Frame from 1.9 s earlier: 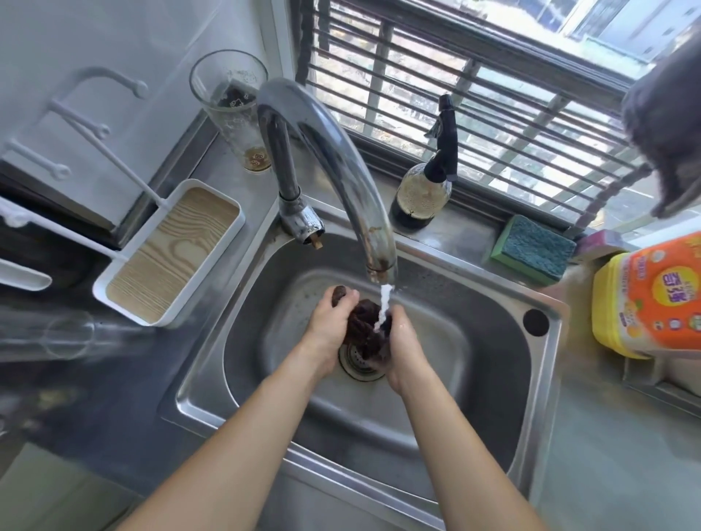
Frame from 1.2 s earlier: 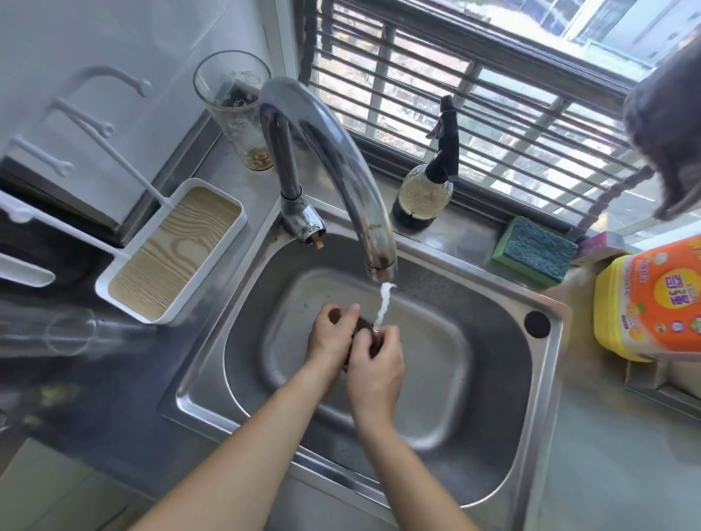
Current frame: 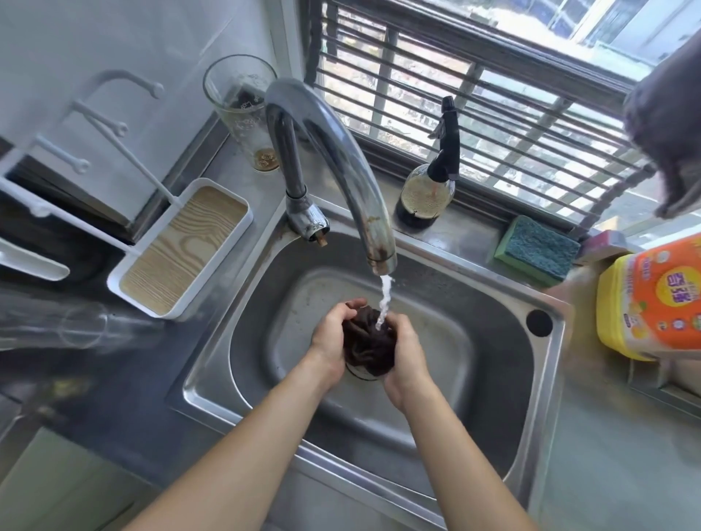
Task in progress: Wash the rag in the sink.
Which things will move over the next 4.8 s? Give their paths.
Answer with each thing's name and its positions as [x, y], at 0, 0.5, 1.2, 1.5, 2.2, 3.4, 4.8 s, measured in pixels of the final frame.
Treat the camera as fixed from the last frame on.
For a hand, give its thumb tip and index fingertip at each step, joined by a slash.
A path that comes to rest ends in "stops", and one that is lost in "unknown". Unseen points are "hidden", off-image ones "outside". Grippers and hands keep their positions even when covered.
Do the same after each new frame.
dark brown rag: [369, 340] [370, 345] [367, 346] [370, 346] [354, 336] [366, 331] [371, 329]
left hand: [354, 313]/[368, 307] [372, 315]/[374, 327] [367, 320]/[380, 333] [365, 323]/[375, 341] [361, 301]/[370, 327] [357, 300]/[380, 323] [368, 322]/[383, 314]
right hand: [380, 313]/[364, 318] [370, 329]/[376, 340] [395, 303]/[381, 315] [403, 295]/[388, 312] [369, 312]/[366, 336] [383, 306]/[380, 303] [401, 312]/[391, 310]

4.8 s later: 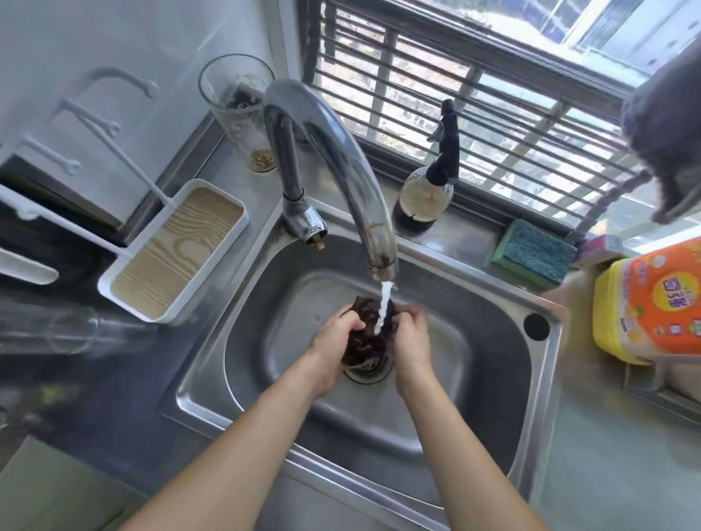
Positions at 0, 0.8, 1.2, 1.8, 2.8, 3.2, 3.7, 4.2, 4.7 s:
dark brown rag: [368, 333] [363, 349] [357, 336] [359, 345] [361, 340] [351, 338] [361, 337] [362, 341] [367, 353]
left hand: [366, 326]/[380, 318] [360, 303]/[384, 331] [358, 296]/[353, 324] [369, 308]/[375, 328] [361, 320]/[367, 333] [365, 300]/[381, 321] [359, 305]/[393, 331] [357, 306]/[368, 321] [371, 323]/[377, 336]
right hand: [398, 315]/[388, 313] [378, 310]/[381, 318] [355, 332]/[352, 358] [393, 305]/[380, 324] [384, 307]/[371, 327] [361, 327]/[369, 322] [382, 312]/[372, 313] [386, 309]/[378, 323] [395, 305]/[387, 322]

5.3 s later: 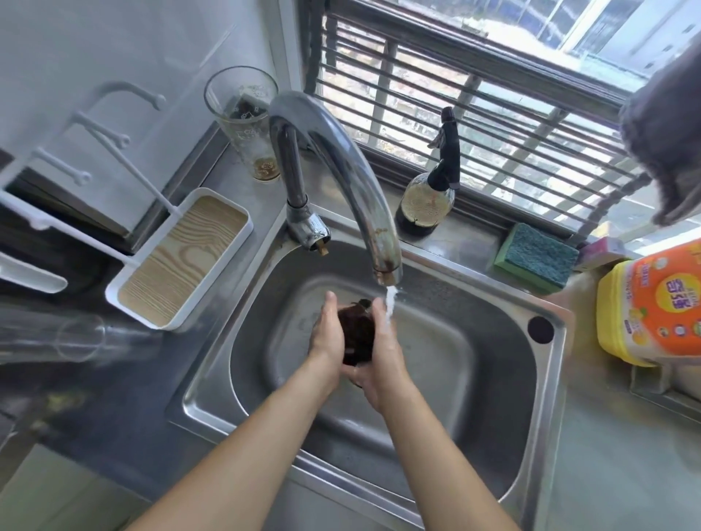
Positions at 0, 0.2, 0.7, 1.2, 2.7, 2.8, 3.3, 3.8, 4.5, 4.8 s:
dark brown rag: [356, 332] [367, 345] [372, 327] [373, 335] [380, 317] [369, 315] [358, 316] [356, 310] [368, 335] [368, 343]
left hand: [333, 294]/[359, 313] [330, 297]/[362, 329] [317, 226]/[333, 251] [318, 231]/[329, 247] [350, 357]/[339, 355] [340, 337]/[343, 331] [352, 332]/[344, 293] [353, 333]/[355, 328] [379, 370]/[372, 313] [378, 387]/[381, 364]
right hand: [370, 301]/[354, 307] [363, 319]/[361, 322] [347, 321]/[365, 307] [348, 328]/[364, 312] [463, 281]/[466, 291] [459, 298]/[454, 304] [366, 336]/[365, 319] [380, 322]/[375, 302] [371, 348]/[370, 323] [373, 352]/[373, 333]

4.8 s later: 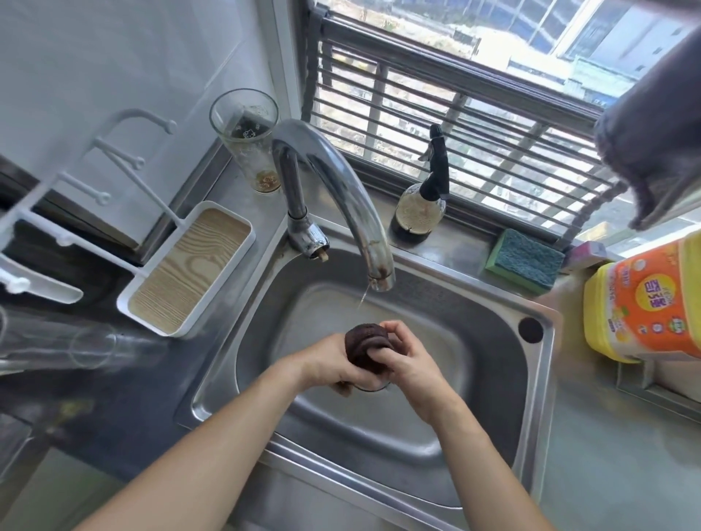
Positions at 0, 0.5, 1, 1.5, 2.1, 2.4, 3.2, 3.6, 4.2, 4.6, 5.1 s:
dark brown rag: [367, 346] [367, 370] [354, 365] [357, 356] [374, 363] [352, 364] [362, 361] [362, 364] [361, 359] [368, 375] [361, 367]
left hand: [378, 387]/[380, 365] [369, 344]/[374, 339] [342, 367]/[329, 362] [353, 384]/[347, 375] [361, 340]/[364, 340] [335, 350]/[338, 349] [358, 379]/[345, 381] [353, 396]/[350, 391] [351, 350]/[342, 349] [355, 352]/[348, 354] [344, 368]/[340, 372]
right hand: [372, 354]/[372, 336] [354, 347]/[327, 369] [355, 390]/[360, 377] [360, 366]/[366, 352] [381, 333]/[347, 362] [333, 392]/[344, 392] [365, 363]/[368, 346] [370, 383]/[378, 363] [347, 390]/[362, 359] [354, 381]/[332, 395] [360, 381]/[363, 375]

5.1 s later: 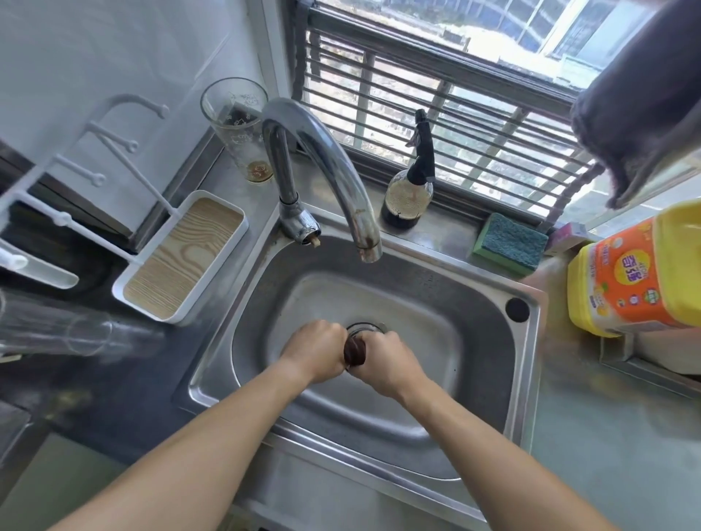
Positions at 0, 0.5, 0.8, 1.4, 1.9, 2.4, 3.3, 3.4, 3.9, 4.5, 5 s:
dark brown rag: [354, 350] [358, 348] [359, 329] [347, 325] [359, 306] [373, 325] [384, 330] [372, 342] [385, 321] [372, 333] [368, 338]
left hand: [338, 351]/[334, 354] [348, 372]/[341, 366] [340, 336]/[343, 309] [314, 341]/[326, 314] [355, 300]/[371, 310] [348, 310]/[360, 332] [326, 273]/[337, 316] [338, 283]/[345, 316] [288, 299]/[309, 297] [294, 318]/[308, 318] [302, 336]/[318, 287]
right hand: [353, 364]/[357, 357] [360, 354]/[367, 340] [346, 358]/[370, 336] [375, 296]/[361, 309] [379, 266]/[374, 276] [437, 263]/[417, 287] [455, 277]/[444, 319] [453, 271]/[436, 307] [499, 268]/[489, 312] [472, 273]/[463, 312] [443, 313]/[435, 311]

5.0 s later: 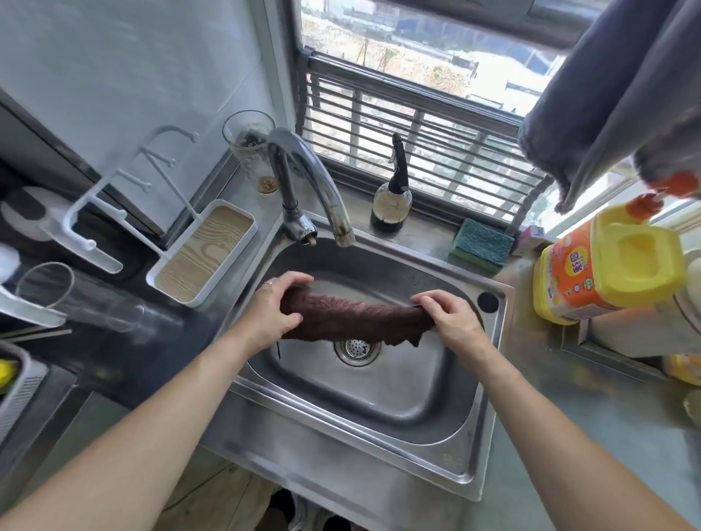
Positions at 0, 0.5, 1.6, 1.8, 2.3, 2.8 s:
dark brown rag: [355, 321] [347, 324] [346, 313] [370, 321] [502, 361] [559, 376]
left hand: [298, 318]/[313, 277] [299, 287]/[293, 299] [329, 284]/[335, 279] [348, 304]/[354, 303] [485, 348]/[470, 358] [534, 393]/[559, 358]
right hand: [419, 301]/[412, 299] [418, 323]/[417, 325] [374, 311]/[364, 323] [404, 298]/[383, 309] [531, 347]/[539, 358] [546, 397]/[566, 365]

